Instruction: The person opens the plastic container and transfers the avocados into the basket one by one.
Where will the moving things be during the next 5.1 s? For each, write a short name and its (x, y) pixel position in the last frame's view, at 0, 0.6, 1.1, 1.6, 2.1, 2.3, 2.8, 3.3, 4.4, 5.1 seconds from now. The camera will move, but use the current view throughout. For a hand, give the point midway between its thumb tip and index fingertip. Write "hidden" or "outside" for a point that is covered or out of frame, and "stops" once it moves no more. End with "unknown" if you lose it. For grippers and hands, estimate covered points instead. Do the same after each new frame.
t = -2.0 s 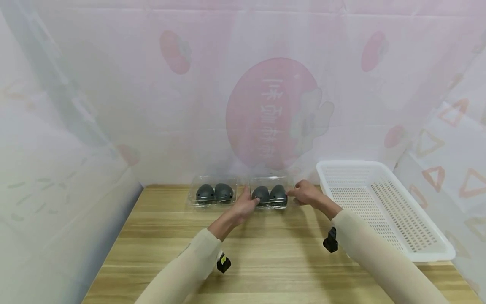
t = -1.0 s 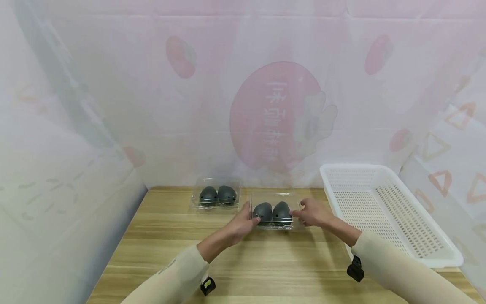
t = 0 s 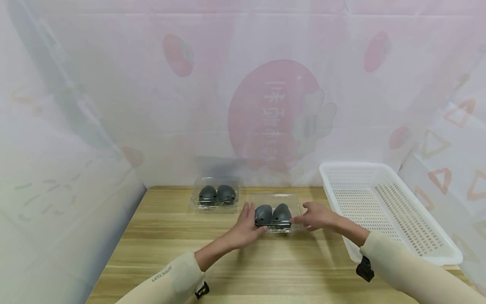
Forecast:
left hand: (254, 213) (277, 215) (290, 226) (294, 228) (296, 227) (295, 227) (295, 226) (294, 227) (296, 225) (295, 219)
right hand: (290, 214) (299, 231) (299, 232) (297, 234) (297, 234) (296, 233) (296, 233) (294, 232) (293, 232) (298, 228)

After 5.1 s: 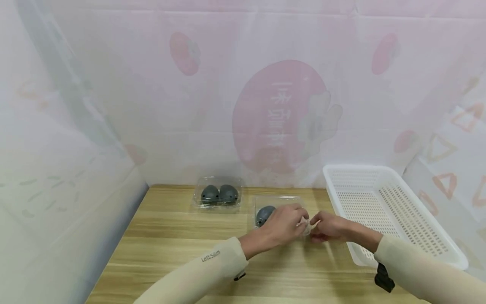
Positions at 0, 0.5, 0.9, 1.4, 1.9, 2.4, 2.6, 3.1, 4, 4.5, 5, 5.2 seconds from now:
left hand: (300, 221) (269, 206) (246, 212) (243, 225) (248, 232) (249, 231) (249, 232) (250, 232) (248, 233) (249, 233) (249, 234) (248, 230)
right hand: (302, 230) (302, 212) (288, 206) (268, 211) (254, 223) (251, 228) (251, 228) (251, 228) (251, 228) (254, 220) (263, 211) (265, 209)

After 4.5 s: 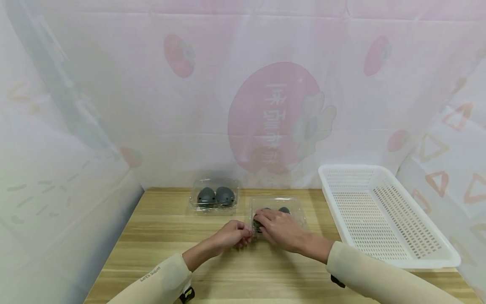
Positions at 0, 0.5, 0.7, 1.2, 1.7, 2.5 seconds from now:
left hand: (246, 234) (246, 236) (245, 231) (246, 218) (252, 215) (254, 214)
right hand: (251, 221) (259, 213) (262, 210) (265, 204) (270, 192) (276, 174)

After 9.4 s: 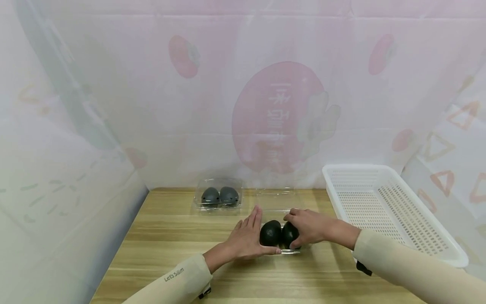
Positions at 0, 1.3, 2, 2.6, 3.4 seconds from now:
dark green avocado: (291, 235) (291, 235) (291, 234) (290, 231) (289, 215)
right hand: (281, 232) (279, 235) (280, 237) (279, 235) (275, 217)

